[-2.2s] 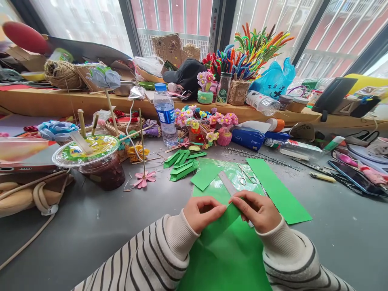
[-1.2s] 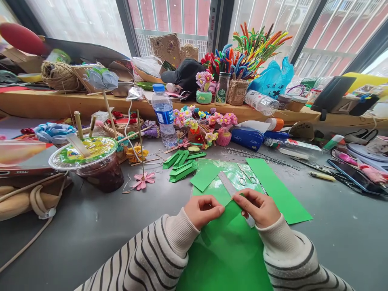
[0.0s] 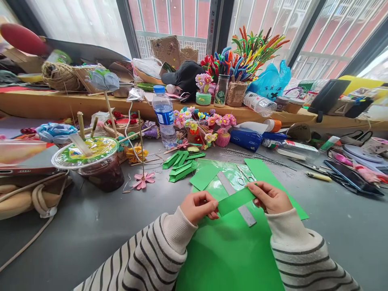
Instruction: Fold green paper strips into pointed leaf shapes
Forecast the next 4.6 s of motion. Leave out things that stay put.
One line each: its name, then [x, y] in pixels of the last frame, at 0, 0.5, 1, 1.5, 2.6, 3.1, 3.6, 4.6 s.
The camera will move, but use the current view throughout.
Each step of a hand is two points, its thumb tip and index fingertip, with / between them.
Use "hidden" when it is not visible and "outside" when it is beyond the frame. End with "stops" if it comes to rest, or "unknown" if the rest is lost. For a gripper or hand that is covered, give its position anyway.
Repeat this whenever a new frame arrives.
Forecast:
creased green paper strip: [235, 201] [216, 230] [224, 214] [234, 200] [219, 215] [240, 209] [223, 218] [222, 207]
left hand: [221, 203]/[216, 207] [227, 209]/[226, 213] [225, 207]/[216, 212] [220, 201]/[214, 206] [231, 222]/[222, 230] [225, 204]/[225, 208] [236, 228]/[225, 196] [225, 205]/[229, 201]
right hand: [249, 185]/[248, 186] [225, 204]/[228, 208] [237, 191]/[237, 197] [249, 184]/[248, 185] [232, 198]/[236, 212] [251, 184]/[257, 199] [229, 200]/[243, 213] [232, 195]/[232, 199]

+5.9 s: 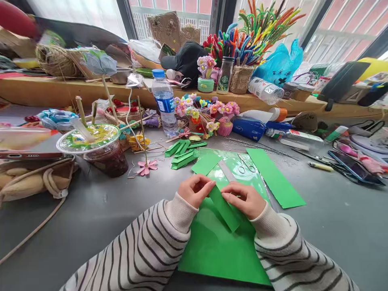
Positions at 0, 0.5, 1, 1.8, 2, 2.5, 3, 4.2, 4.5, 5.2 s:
creased green paper strip: [224, 207] [219, 196] [213, 187] [210, 179] [212, 180] [214, 186] [219, 187] [225, 207] stops
left hand: [217, 182]/[213, 186] [211, 176]/[207, 181] [217, 182]/[216, 184] [213, 181]/[213, 166] [216, 187]/[218, 172] [220, 189]/[220, 178] [217, 186]/[220, 184] [221, 189]/[225, 196] [221, 187]/[224, 193] [219, 184]/[219, 193]
right hand: [224, 195]/[220, 197] [225, 193]/[223, 197] [226, 190]/[224, 194] [229, 188]/[227, 192] [228, 190]/[231, 199] [219, 202]/[221, 198] [226, 193]/[230, 202] [227, 187]/[222, 175] [228, 187]/[222, 175] [227, 188]/[223, 179]

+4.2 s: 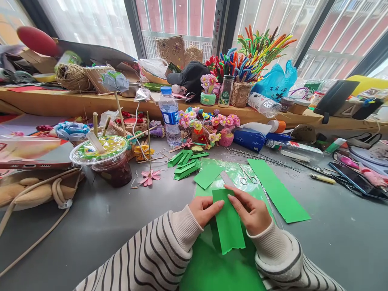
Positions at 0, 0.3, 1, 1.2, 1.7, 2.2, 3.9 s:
creased green paper strip: [229, 221] [227, 220] [227, 221] [226, 222] [225, 223] [225, 222] [226, 230]
left hand: [224, 202]/[228, 209] [224, 200]/[227, 206] [222, 196]/[222, 205] [221, 195]/[218, 208] [219, 196]/[208, 210] [221, 198]/[214, 210] [226, 209]/[227, 215]
right hand: [231, 199]/[225, 187] [232, 200]/[225, 187] [230, 201]/[227, 191] [234, 205]/[225, 196] [233, 208]/[221, 198] [231, 209]/[222, 199] [229, 202]/[224, 202]

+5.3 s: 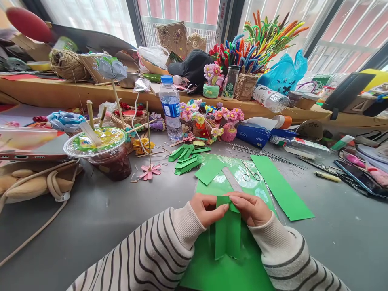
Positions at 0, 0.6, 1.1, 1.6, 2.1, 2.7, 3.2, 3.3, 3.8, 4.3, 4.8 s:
left hand: [229, 207]/[230, 215] [225, 199]/[228, 204] [225, 200]/[230, 200] [227, 199]/[224, 199] [227, 199]/[224, 200] [228, 200]/[223, 201] [227, 199]/[224, 201] [228, 200]/[224, 202] [225, 196]/[221, 199] [227, 199]/[221, 201] [227, 199]/[222, 202]
right hand: [232, 198]/[227, 196] [236, 192]/[236, 199] [231, 201]/[233, 206] [228, 205]/[231, 210] [229, 206]/[232, 211] [230, 204]/[231, 208] [229, 204]/[229, 208] [228, 203]/[229, 208] [230, 205]/[228, 208] stops

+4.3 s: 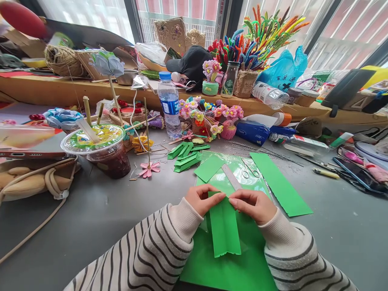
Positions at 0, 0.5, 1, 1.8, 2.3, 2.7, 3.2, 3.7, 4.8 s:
creased green paper strip: [224, 226] [224, 225] [223, 226] [219, 219] [221, 210] [228, 211] [214, 178] [227, 180] [226, 178]
left hand: [226, 195]/[221, 198] [226, 196]/[221, 199] [225, 193]/[221, 198] [221, 189]/[217, 194] [228, 198]/[225, 199] [220, 184]/[226, 201] [226, 192]/[223, 197] [222, 190]/[216, 192] [226, 195]/[218, 193]
right hand: [230, 201]/[228, 203] [231, 201]/[228, 202] [230, 202]/[226, 202] [233, 202]/[230, 201] [231, 194]/[233, 200] [238, 188]/[240, 191] [230, 193]/[235, 200] [227, 198]/[234, 211] [234, 199]/[229, 198]

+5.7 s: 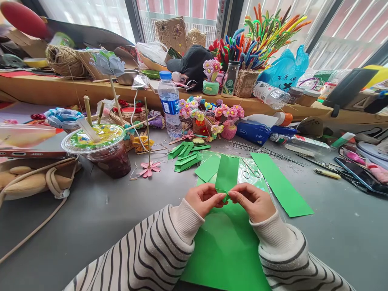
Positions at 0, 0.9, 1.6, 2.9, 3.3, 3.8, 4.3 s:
left hand: [227, 196]/[221, 195] [230, 201]/[219, 191] [228, 198]/[216, 185] stops
right hand: [230, 194]/[232, 195] [230, 194]/[232, 189] [229, 194]/[233, 187] [227, 192]/[232, 199] [227, 193]/[232, 200] stops

